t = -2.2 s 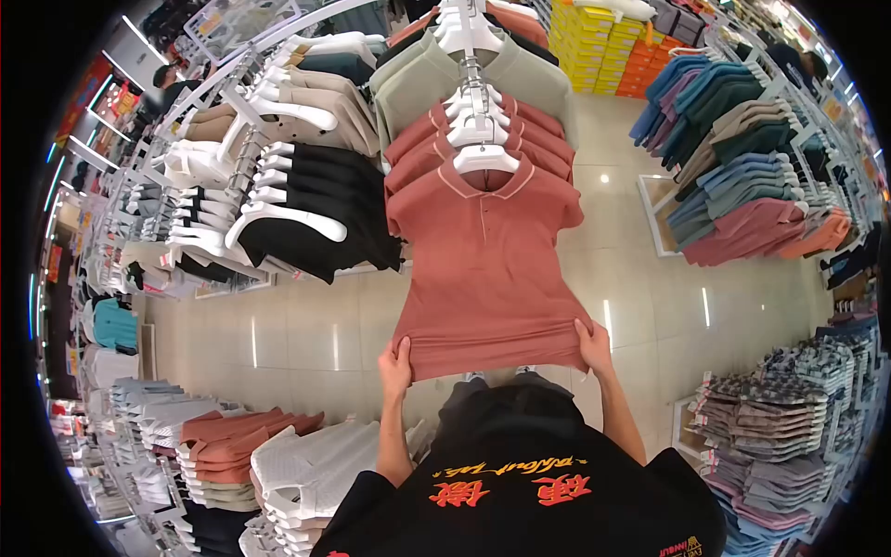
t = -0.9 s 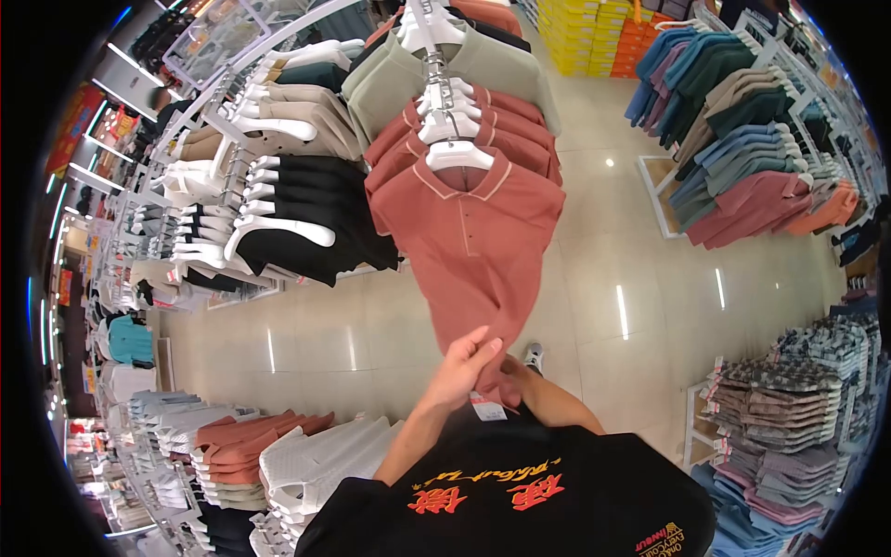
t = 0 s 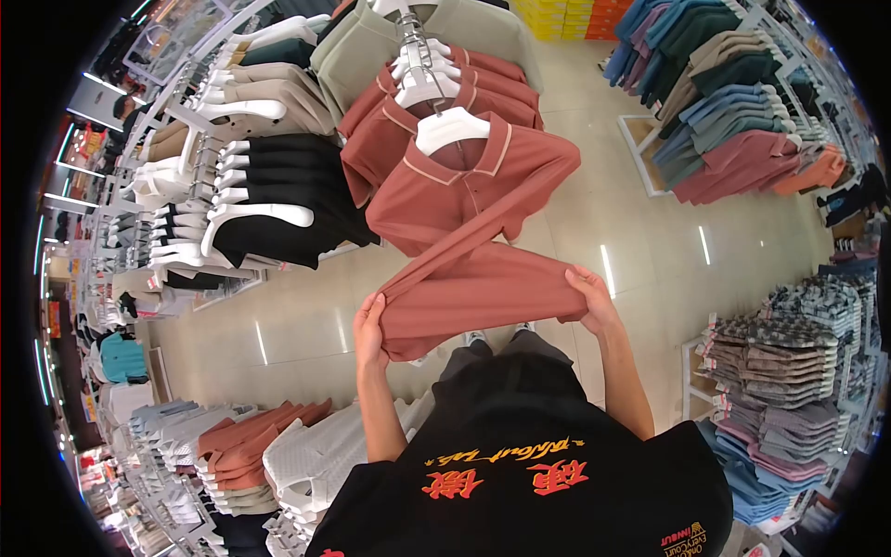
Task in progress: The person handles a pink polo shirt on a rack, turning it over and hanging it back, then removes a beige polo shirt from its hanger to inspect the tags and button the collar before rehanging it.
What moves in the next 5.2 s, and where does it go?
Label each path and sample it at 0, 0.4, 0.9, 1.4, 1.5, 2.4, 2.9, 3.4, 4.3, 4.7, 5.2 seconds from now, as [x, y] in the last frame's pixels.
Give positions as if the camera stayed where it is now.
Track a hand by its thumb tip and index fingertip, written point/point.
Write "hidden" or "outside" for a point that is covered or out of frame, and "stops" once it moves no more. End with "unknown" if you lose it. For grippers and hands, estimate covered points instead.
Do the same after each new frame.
pink polo shirt on white hanger: [471, 234] [471, 227] [474, 227] [449, 215] [444, 207] [457, 235] [447, 229] [464, 225] [443, 152] [465, 183] [589, 219]
left hand: [381, 294]/[391, 287] [374, 293]/[383, 288] [379, 287]/[387, 282] [447, 293]/[451, 288] [487, 309]/[488, 297] [444, 313]/[447, 301] [369, 301]/[382, 302] [382, 312]/[374, 307] [379, 142]/[372, 122] [401, 171]/[392, 154] [606, 271]/[612, 225]
right hand: [568, 273]/[556, 271] [585, 256]/[572, 255] [590, 253]/[579, 253] [519, 274]/[522, 267] [494, 286]/[490, 288] [523, 272]/[516, 259] [552, 255]/[544, 251] [560, 272]/[566, 258] [479, 118]/[486, 104] [510, 182]/[517, 169] [616, 233]/[619, 226]

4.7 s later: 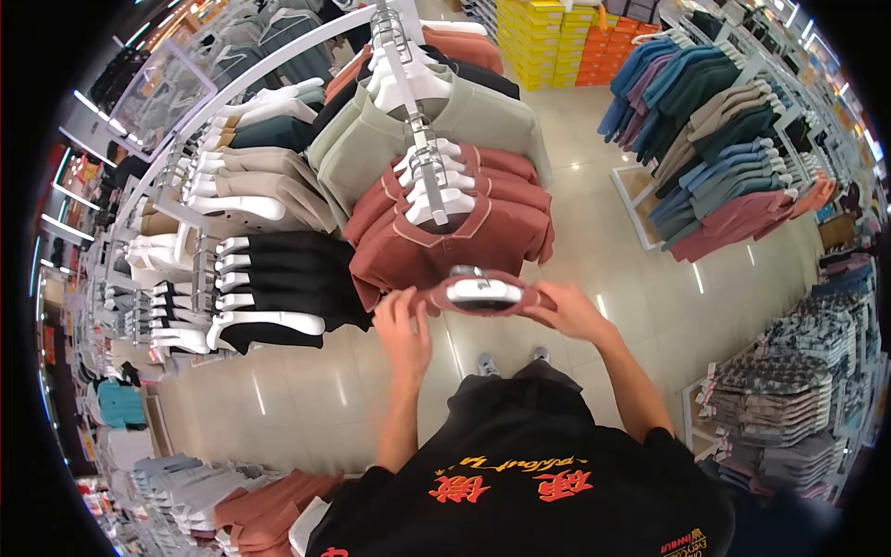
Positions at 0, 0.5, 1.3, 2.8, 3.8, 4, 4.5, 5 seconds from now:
pink polo shirt on white hanger: [482, 301] [601, 327] [494, 317] [482, 310] [482, 331] [482, 340] [483, 333] [486, 326]
left hand: [422, 306]/[412, 289] [620, 397]/[626, 350] [434, 351]/[423, 341] [444, 357]/[430, 350] [465, 438]/[461, 431] [453, 435]/[452, 427] [458, 427]/[461, 420] [452, 416]/[453, 411]
right hand: [531, 314]/[537, 298] [629, 353]/[631, 342] [562, 271]/[567, 246] [538, 335]/[536, 324] [558, 402]/[559, 389] [565, 400]/[560, 393] [561, 391]/[556, 386] [571, 373]/[571, 365]

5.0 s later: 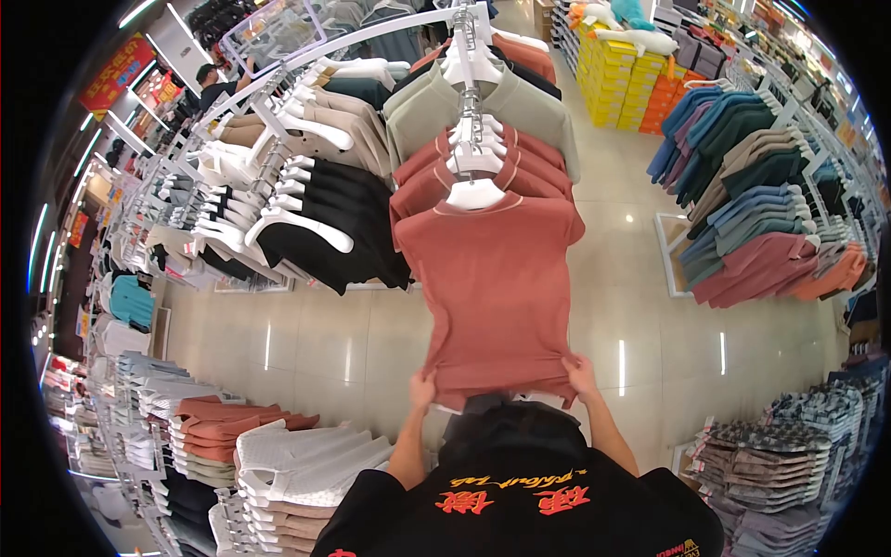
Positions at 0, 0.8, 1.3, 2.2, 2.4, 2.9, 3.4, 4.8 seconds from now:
pink polo shirt on white hanger: [493, 292] [493, 284] [490, 234] [474, 221] [472, 222] [467, 211] [474, 248] [496, 202]
left hand: [436, 366]/[439, 365] [432, 349]/[433, 347] [419, 247]/[398, 225] [442, 221]/[430, 210] [453, 219]/[441, 208] [435, 214]/[424, 200] [453, 273]/[448, 264] [459, 184]/[450, 174]
right hand: [561, 358]/[563, 353] [569, 334]/[568, 327] [562, 236]/[576, 203] [525, 201]/[526, 185] [516, 203]/[517, 189] [515, 210]/[522, 196] [519, 215]/[531, 197] [503, 170]/[489, 152]

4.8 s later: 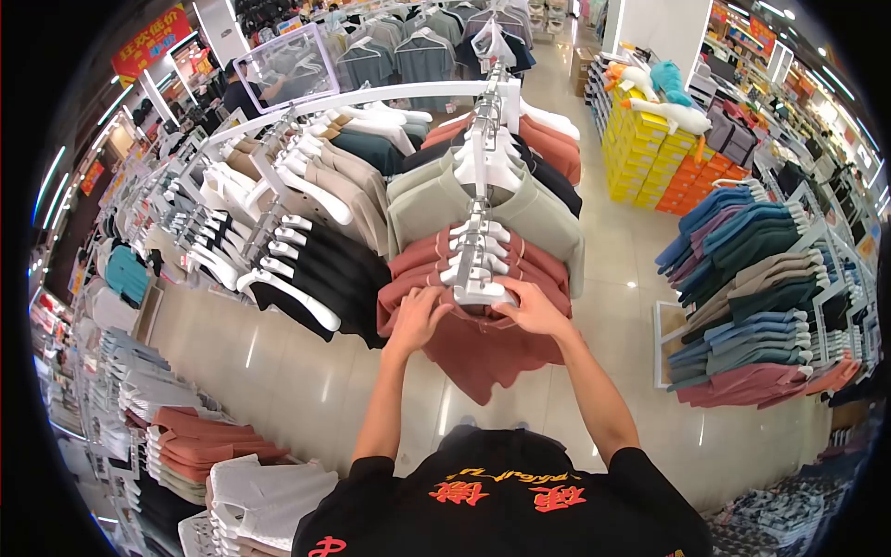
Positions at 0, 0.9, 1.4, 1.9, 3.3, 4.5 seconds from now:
pink polo shirt on white hanger: [483, 345] [484, 341] [473, 338] [471, 333] [373, 323] hidden
left hand: [450, 309]/[443, 294] [454, 324]/[449, 308] [437, 313]/[432, 298] [421, 279]/[412, 254] [253, 292]/[237, 271] [138, 270]/[137, 261]
right hand: [498, 308]/[488, 281] [498, 320]/[500, 298] [484, 312]/[488, 290] [506, 281]/[516, 258] [310, 316]/[304, 308] [151, 248]/[151, 242]

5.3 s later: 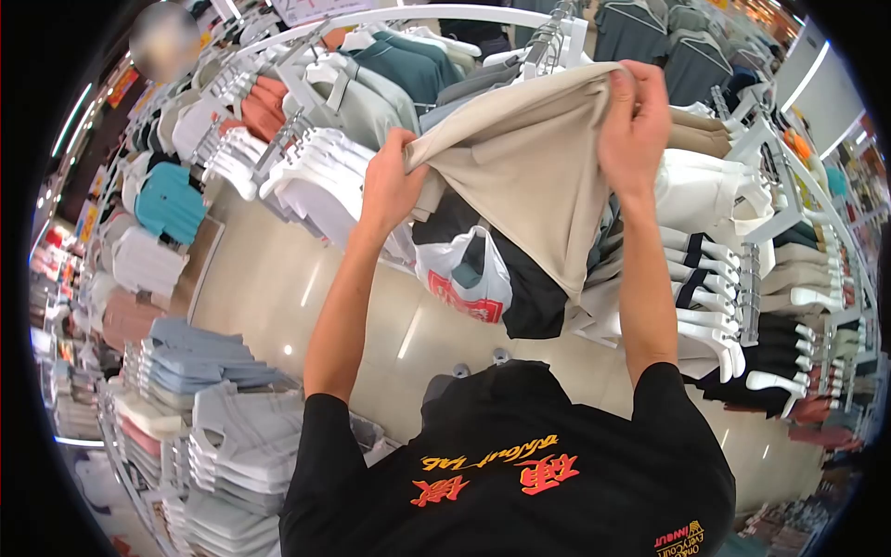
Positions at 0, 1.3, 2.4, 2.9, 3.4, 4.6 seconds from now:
beige polo shirt: [532, 164] [683, 384] [710, 419] [738, 395] [745, 357] [695, 305]
left hand: [421, 162]/[413, 138] [764, 391]/[798, 330] [762, 425]/[770, 416] [744, 387]/[766, 368] [786, 368]/[798, 350] [756, 267]/[739, 245]
right hand: [615, 71]/[613, 69] [754, 436]/[754, 408] [763, 434]/[772, 428] [808, 412]/[808, 411] [825, 367]/[818, 352] [761, 290]/[749, 297]

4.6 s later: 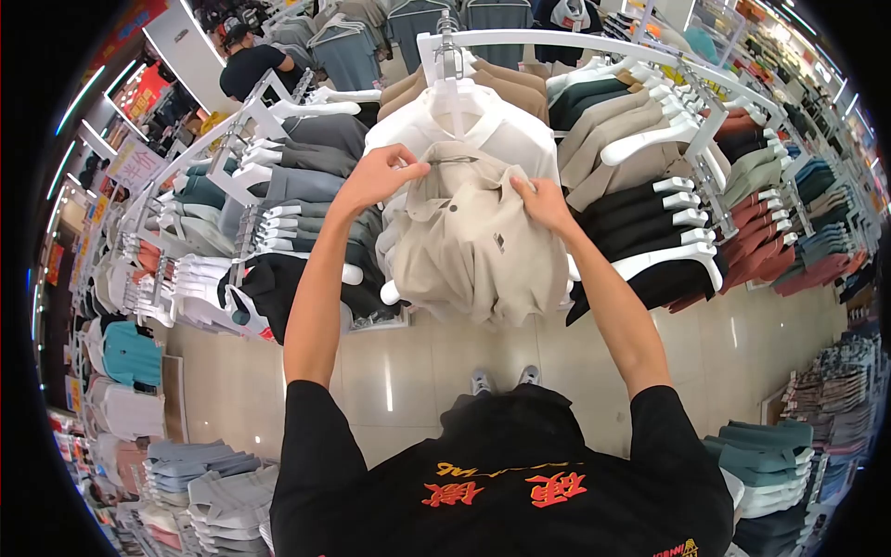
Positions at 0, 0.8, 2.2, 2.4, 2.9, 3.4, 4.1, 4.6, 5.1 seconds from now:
beige polo shirt: [473, 240] [481, 222] [477, 219] [478, 218] [479, 216] [480, 223] [489, 232] stops
left hand: [426, 171]/[414, 165] [454, 185]/[436, 164] [437, 211]/[422, 197] [447, 215]/[433, 201] [462, 218]/[447, 185] [469, 241]/[450, 205] [435, 223]/[451, 198] [432, 232]/[453, 203] [426, 234]/[448, 203]
right hand: [512, 180]/[519, 196] [509, 208]/[523, 196] [488, 212]/[474, 217] [484, 216]/[474, 219] [487, 216]/[479, 216] [491, 222]/[481, 221] [493, 227]/[483, 228] [499, 221]/[485, 224] [497, 220]/[483, 224]

